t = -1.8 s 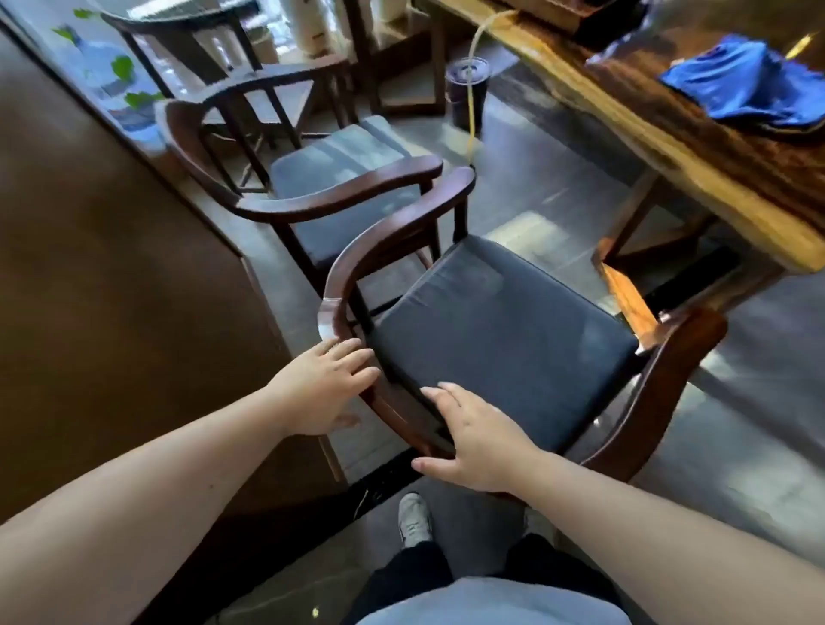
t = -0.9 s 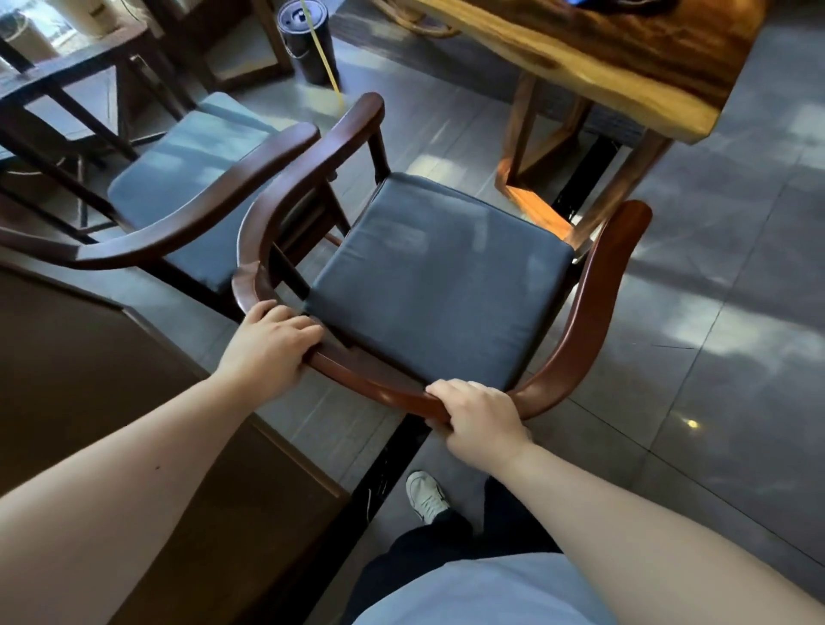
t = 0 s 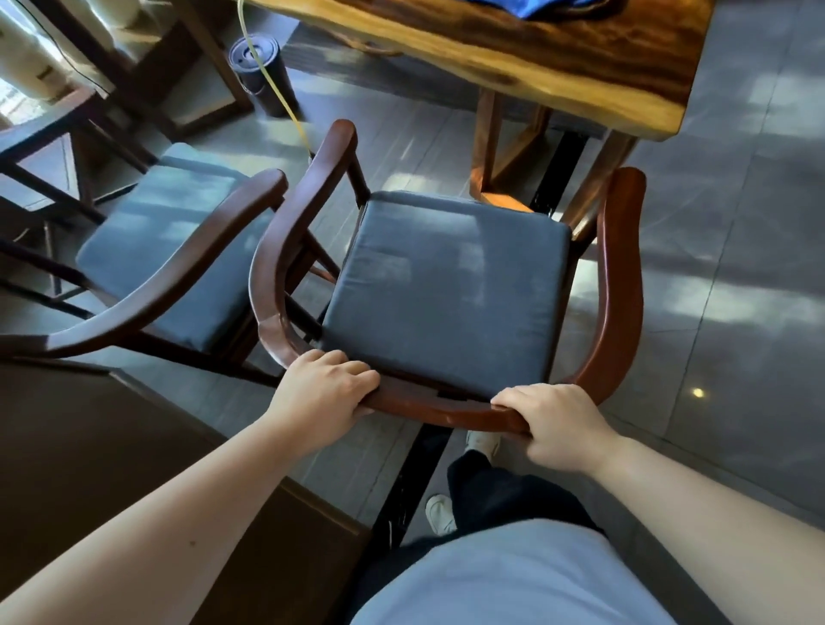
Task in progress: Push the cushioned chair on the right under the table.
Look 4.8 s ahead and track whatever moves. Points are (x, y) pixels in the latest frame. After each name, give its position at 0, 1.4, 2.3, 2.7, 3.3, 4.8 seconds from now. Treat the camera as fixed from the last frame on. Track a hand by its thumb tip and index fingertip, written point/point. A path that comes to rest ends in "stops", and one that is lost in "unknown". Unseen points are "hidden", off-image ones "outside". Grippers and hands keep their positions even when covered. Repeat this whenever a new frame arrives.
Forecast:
wooden armchair with blue cushion: (449, 294) (432, 255) (460, 252) (460, 250) stops
left hand: (368, 403)/(369, 389) (332, 341)/(353, 324) (473, 347)/(479, 333) (380, 315)/(381, 299) (326, 286)/(333, 279) (396, 304)/(390, 282)
right hand: (514, 431)/(495, 412) (456, 389)/(440, 358) (585, 349)/(571, 341) (506, 355)/(478, 326) (415, 315)/(422, 306) (535, 324)/(526, 320)

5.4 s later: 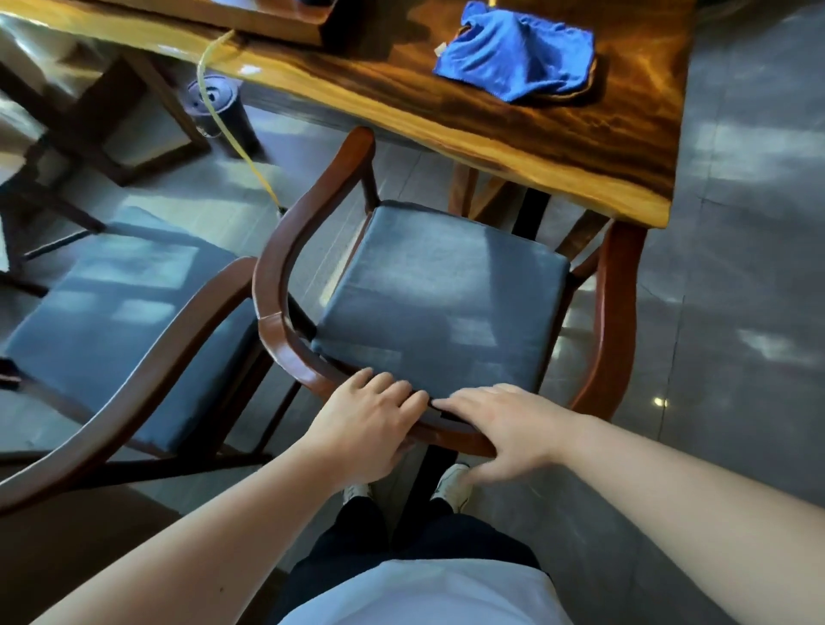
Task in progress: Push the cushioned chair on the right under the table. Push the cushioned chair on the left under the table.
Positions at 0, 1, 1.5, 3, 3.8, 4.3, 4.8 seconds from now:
wooden armchair with blue cushion: (445, 303) (427, 267) stops
wooden armchair with blue cushion: (135, 329) (135, 329) (146, 330) (145, 287) (150, 279) (171, 239) (192, 216)
left hand: (412, 441)/(415, 398) (78, 474)/(51, 430) (102, 481)/(93, 448) outside outside outside outside
right hand: (455, 475)/(435, 396) (176, 408)/(130, 374) (180, 383)/(139, 370) (81, 434)/(94, 417) (65, 411)/(77, 401) (85, 352)/(93, 345) (128, 302)/(133, 290)

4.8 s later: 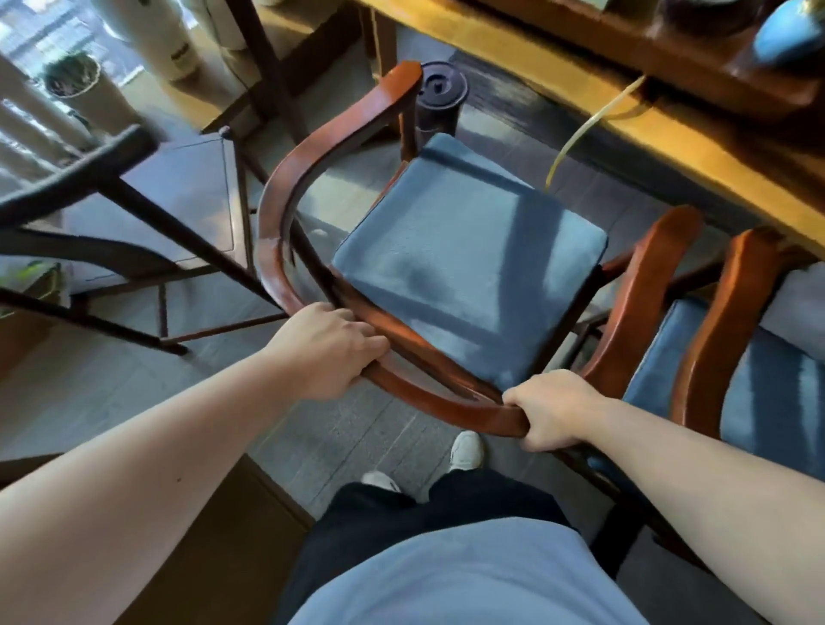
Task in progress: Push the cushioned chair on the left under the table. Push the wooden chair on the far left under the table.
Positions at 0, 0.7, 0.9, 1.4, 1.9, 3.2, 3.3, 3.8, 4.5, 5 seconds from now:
wooden armchair with blue cushion: (467, 262) (421, 228) (432, 228) (462, 227) (475, 248) (513, 251) stops
wooden chair with curved backrest: (155, 213) (155, 213) (155, 213) (155, 213) (155, 213) (155, 213) (155, 213) (155, 213) (136, 198) (133, 198)
left hand: (371, 368)/(378, 354) (322, 344)/(317, 319) (321, 337)/(316, 316) (364, 335)/(373, 305) (363, 348)/(359, 325) (195, 302)/(181, 239) (164, 307)/(140, 247) outside outside outside
right hand: (521, 438)/(521, 419) (394, 392)/(419, 381) (394, 388)/(423, 385) (445, 367)/(468, 357) (433, 397)/(461, 392) (286, 327)/(275, 246) (260, 327)/(242, 246) (106, 265)/(76, 192) (39, 226)/(33, 194) (46, 223)/(69, 222)

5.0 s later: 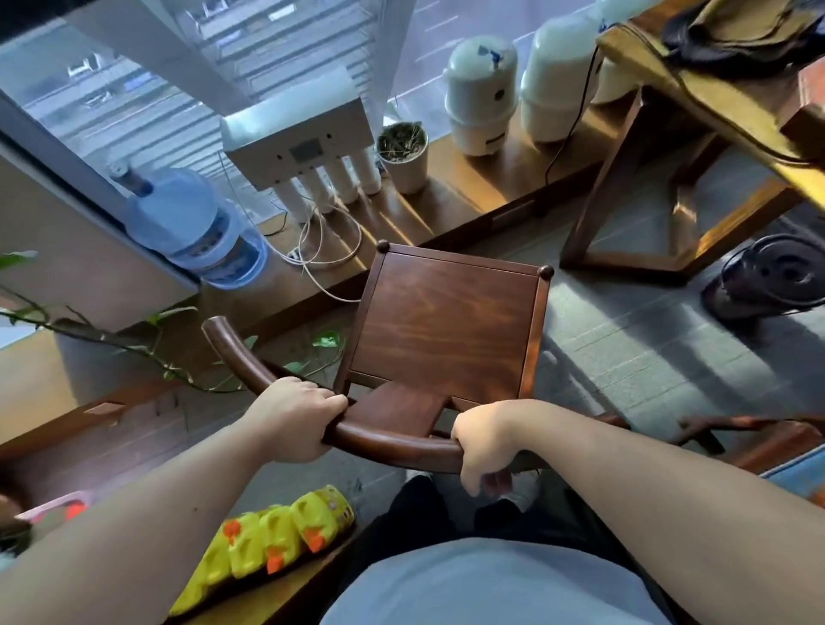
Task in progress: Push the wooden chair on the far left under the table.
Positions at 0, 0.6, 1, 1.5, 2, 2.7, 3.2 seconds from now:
wooden chair with curved backrest: (445, 329) (453, 325) (525, 312) (606, 320) (605, 306) (635, 325) (628, 326)
left hand: (324, 442)/(326, 424) (329, 419)/(330, 404) (407, 341)/(417, 331) (510, 328)/(519, 319) (503, 303)/(511, 306) (532, 282)/(537, 285) (528, 310)/(546, 294)
right hand: (474, 489)/(483, 480) (490, 472)/(486, 467) (516, 448)/(523, 439) (621, 459)/(625, 449) (625, 441)/(618, 431) (634, 439)/(629, 428) (608, 435)/(622, 416)

